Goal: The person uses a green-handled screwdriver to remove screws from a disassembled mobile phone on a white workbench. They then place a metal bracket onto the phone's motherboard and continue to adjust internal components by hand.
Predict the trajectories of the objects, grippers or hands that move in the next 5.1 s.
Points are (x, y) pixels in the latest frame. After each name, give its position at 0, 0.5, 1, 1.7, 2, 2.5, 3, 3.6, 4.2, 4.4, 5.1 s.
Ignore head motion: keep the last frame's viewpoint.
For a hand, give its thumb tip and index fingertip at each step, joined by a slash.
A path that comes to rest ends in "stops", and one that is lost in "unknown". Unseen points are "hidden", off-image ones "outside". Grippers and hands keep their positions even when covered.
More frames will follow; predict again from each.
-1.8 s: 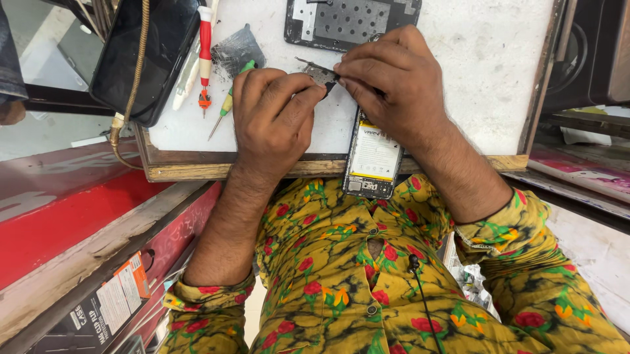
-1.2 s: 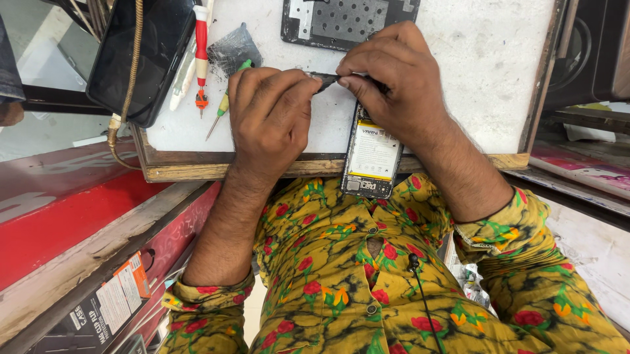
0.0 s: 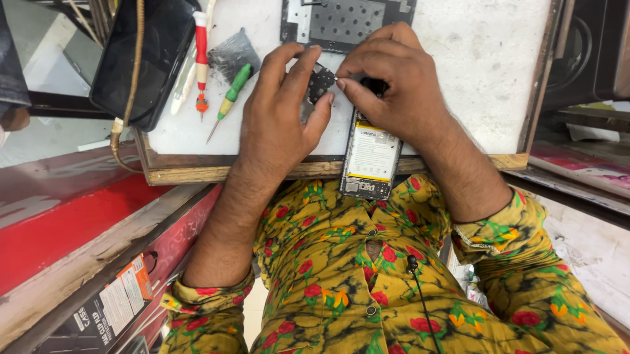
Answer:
small black motherboard cover bracket: (320, 83) hidden hidden (299, 4) (329, 41) (361, 32) (347, 23) (319, 110) (317, 115) (320, 107) (402, 105)
right hand: (344, 81)/(348, 75) (378, 41)/(377, 36) (376, 43)/(375, 39) (379, 43)/(377, 34) (375, 46)/(375, 29) (374, 52)/(376, 45) (378, 48)/(378, 34) (417, 19)/(410, 16) (492, 58)/(500, 56) (465, 97)/(460, 92) (421, 121)/(428, 93)

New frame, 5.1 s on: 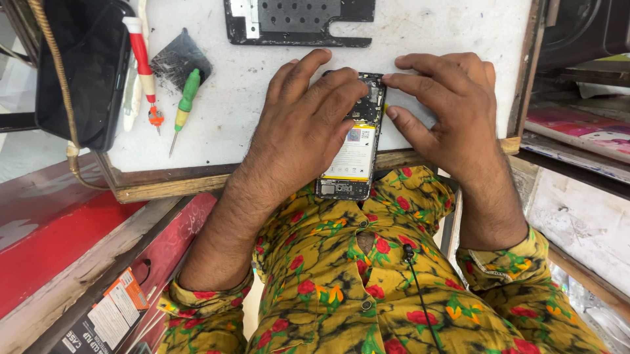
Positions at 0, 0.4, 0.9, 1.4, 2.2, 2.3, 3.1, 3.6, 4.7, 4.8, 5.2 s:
left hand: (350, 129)/(364, 86) (347, 127)/(350, 101) (340, 120)/(343, 101) (330, 120)/(327, 104) (343, 123)/(344, 68) (344, 123)/(344, 67) (340, 119)/(333, 81) (340, 104)/(345, 77) (346, 86)/(349, 67) (341, 90)/(343, 65) (340, 99)/(340, 68)
right hand: (390, 114)/(393, 84) (380, 130)/(386, 82) (376, 128)/(380, 88) (375, 128)/(378, 88) (380, 122)/(381, 98) (380, 122)/(381, 99) (380, 124)/(381, 107) (377, 125)/(378, 108) (375, 130)/(373, 111) stops

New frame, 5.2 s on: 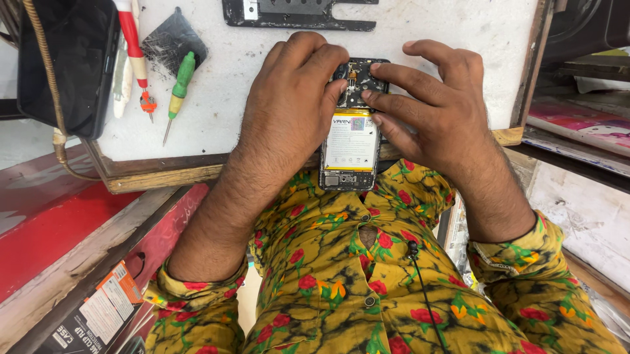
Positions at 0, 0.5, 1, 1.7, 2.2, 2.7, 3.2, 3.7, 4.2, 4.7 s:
small black motherboard cover bracket: (362, 83) (364, 87) (364, 86) (364, 95) (373, 92) stops
opened phone with exposed battery: (353, 125) (355, 127) (344, 115) (321, 97) (330, 94) stops
red and white screwdriver: (137, 57) (137, 57) (137, 57) (137, 57) (137, 57) (137, 57) (137, 57) (161, 34) (146, 22) outside
left hand: (341, 86)/(341, 51) (340, 106)/(345, 66) (351, 157)/(368, 116) (306, 136)/(305, 83) (309, 140)/(336, 114) (320, 138)/(333, 113) (189, 69)/(169, 42) (171, 45)/(151, 31) (167, 41)/(138, 17) outside
right hand: (377, 118)/(374, 99) (382, 118)/(380, 98) (398, 97)/(394, 79) (368, 111)/(366, 76) (364, 105)/(362, 78) (359, 112)/(362, 81) (369, 110)/(373, 82) stops

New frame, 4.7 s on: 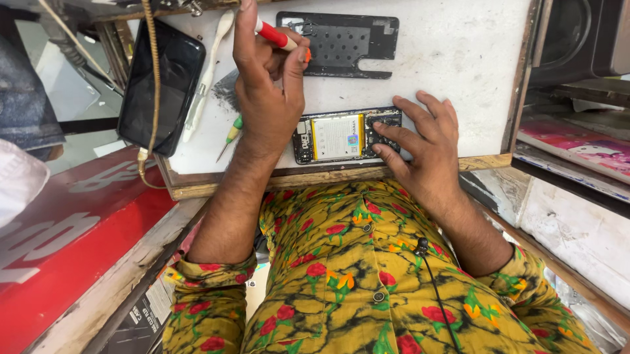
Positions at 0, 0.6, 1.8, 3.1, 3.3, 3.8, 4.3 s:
red and white screwdriver: (282, 40) (323, 89) (362, 108) (384, 117) hidden hidden hidden
left hand: (296, 49)/(245, 8) (332, 99)/(285, 55) (366, 118)/(357, 91) (380, 136)/(408, 115) (376, 131)/(409, 110) (375, 137)/(410, 119) (377, 139)/(409, 124)

